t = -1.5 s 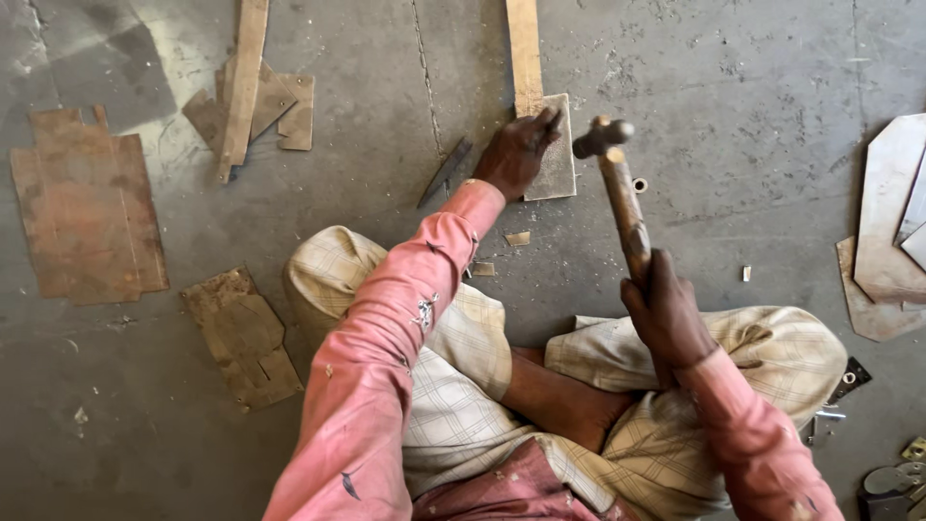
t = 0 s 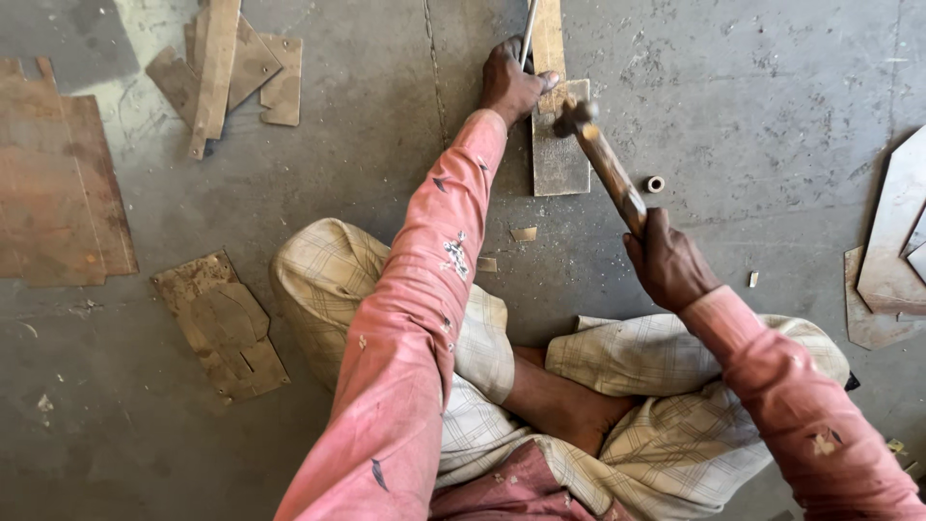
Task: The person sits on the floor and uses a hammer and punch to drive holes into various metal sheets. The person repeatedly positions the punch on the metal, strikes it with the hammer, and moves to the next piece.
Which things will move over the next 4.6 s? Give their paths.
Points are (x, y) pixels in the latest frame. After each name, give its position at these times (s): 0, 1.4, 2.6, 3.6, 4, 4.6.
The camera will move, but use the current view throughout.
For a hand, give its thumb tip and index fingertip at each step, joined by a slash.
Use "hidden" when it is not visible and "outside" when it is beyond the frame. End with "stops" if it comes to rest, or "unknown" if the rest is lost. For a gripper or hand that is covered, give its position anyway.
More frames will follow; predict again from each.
ball-peen hammer with wooden handle: (619, 188) (589, 343) (589, 343) (770, 265) (763, 272) (685, 311)
long narrow brass strip: (548, 36) (661, 169) (834, 89) stops
thin metal punch rod: (528, 32) (623, 62) (626, 113) (634, 149) (633, 139) (621, 134)
left hand: (555, 74)/(526, 43) (597, 44)/(586, 56) (669, 145)/(675, 126) (661, 167)/(681, 145) (661, 153)/(661, 147) (665, 120)/(642, 135)
right hand: (627, 232)/(644, 225) (702, 247)/(701, 242) (649, 197)/(665, 210) (768, 345)/(788, 335) (754, 340)/(785, 326) (673, 351)/(668, 338)

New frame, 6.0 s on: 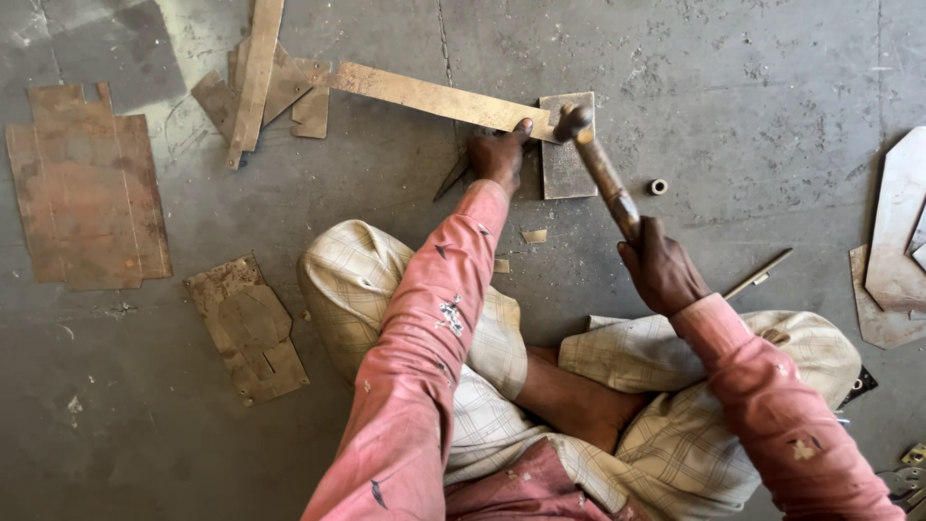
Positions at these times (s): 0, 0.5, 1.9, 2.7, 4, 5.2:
ball-peen hammer with wooden handle: (618, 200) (639, 182) (626, 340) (587, 341) (632, 384) (659, 197)
long narrow brass strip: (446, 101) (443, 101) (271, 53) hidden (269, 47) (269, 47)
large notched brass sheet: hidden hidden hidden hidden (910, 164) (505, 87)
left hand: (529, 122)/(511, 119) (530, 116)/(509, 116) (308, 75)/(303, 76) (444, 164)/(428, 156) (566, 149)/(556, 138) (423, 100)/(373, 95)
right hand: (626, 247)/(645, 233) (633, 235)/(651, 225) (630, 367)/(622, 375) (872, 305)/(860, 304) (623, 282)/(620, 263) (671, 234)/(684, 188)

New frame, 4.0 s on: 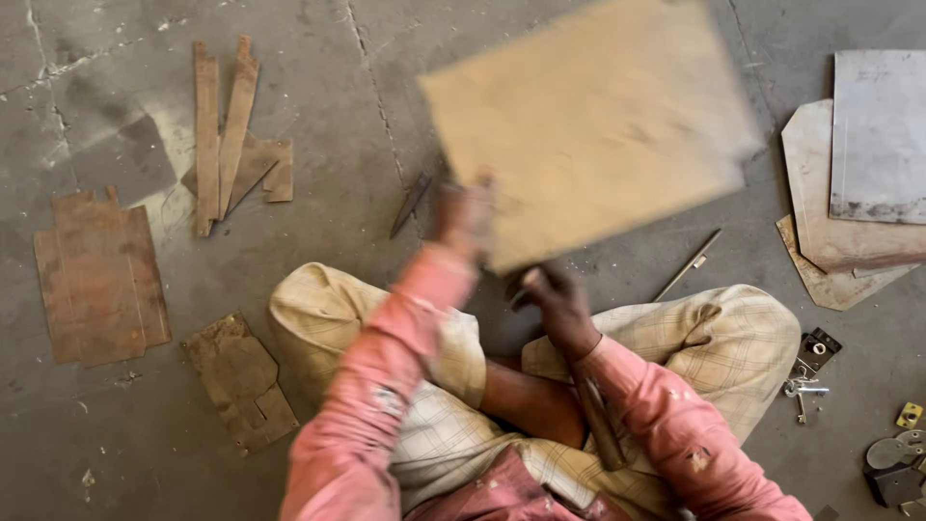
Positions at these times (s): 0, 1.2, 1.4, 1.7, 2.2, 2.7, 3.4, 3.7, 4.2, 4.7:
ball-peen hammer with wooden handle: (584, 384) (571, 206) (593, 181) (578, 171) (554, 164) (534, 157) (617, 240) (608, 320) (586, 314) (632, 99)
dark steel chisel: (411, 204) (411, 204) (411, 204) (411, 204) (411, 204) (411, 204) (411, 204) (411, 204) (438, 40) (465, 19)
large notched brass sheet: (590, 127) (385, 131) (398, 157) (401, 166) (425, 177) (424, 180) (408, 102) (382, 47) stops
left hand: (479, 177)/(472, 170) (361, 158)/(321, 160) (354, 155)/(317, 160) (357, 159)/(317, 160) (391, 164)/(353, 160) (405, 171)/(367, 172) (325, 104)/(326, 128) (411, 157)/(374, 133) (471, 56)/(462, 43) (497, 40)/(489, 27)
right hand: (547, 285)/(544, 268) (589, 237)/(588, 194) (602, 224)/(614, 178) (588, 210)/(596, 165) (573, 206)/(577, 158) (551, 196)/(557, 150) (620, 274)/(633, 232) (611, 335)/(618, 306) (590, 343)/(595, 313) (650, 207)/(672, 143)

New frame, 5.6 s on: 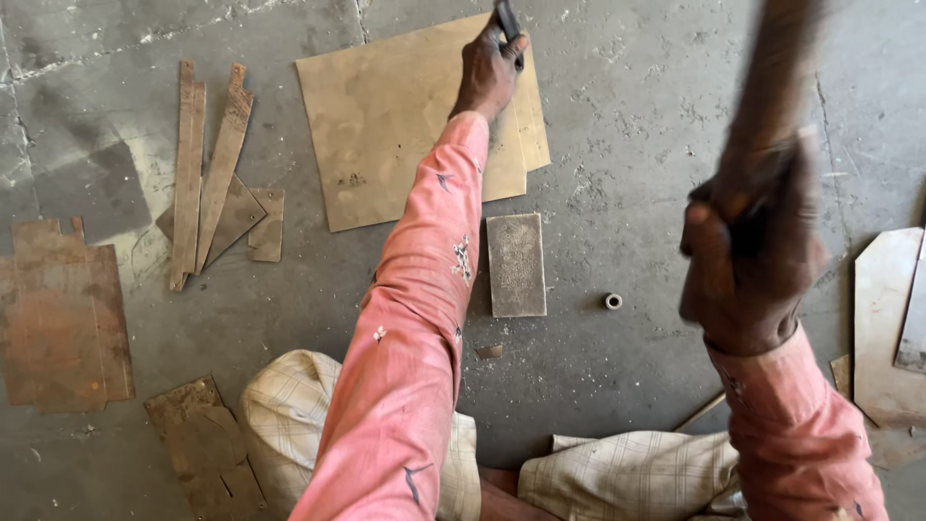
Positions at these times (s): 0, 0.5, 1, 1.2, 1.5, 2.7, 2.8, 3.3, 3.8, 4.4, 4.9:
ball-peen hammer with wooden handle: (764, 123) (661, 296) (667, 468) outside (623, 440) stops
dark steel chisel: (509, 29) (436, 123) (414, 350) stops
large notched brass sheet: (415, 122) (415, 122) (415, 122) (415, 122) (395, 168) (420, 275) (428, 284) (406, 270) (391, 243) (382, 253) (398, 245)
rectangular steel block: (517, 265) (517, 265) (517, 265) (517, 265) (514, 264) (590, 224) (590, 224) (590, 224) (590, 224) (590, 224) (612, 210)
left hand: (526, 36)/(515, 23) (451, 126)/(447, 128) (464, 212)/(466, 225) (439, 191)/(456, 196) (426, 191)/(435, 187) (542, 283)/(542, 235) (545, 284)/(544, 235) (471, 279)/(485, 280) (456, 263)/(467, 257) (456, 268)/(463, 268) (465, 262)/(472, 259)
right hand: (725, 212)/(802, 151) (647, 316)/(665, 265) (668, 428)/(685, 409) (595, 373)/(623, 339) (499, 268)/(552, 236) (567, 259)/(571, 254) (565, 261)/(568, 258) (546, 227)/(546, 218) (544, 308)/(555, 270) (499, 336)/(498, 295) (619, 221)/(663, 183)

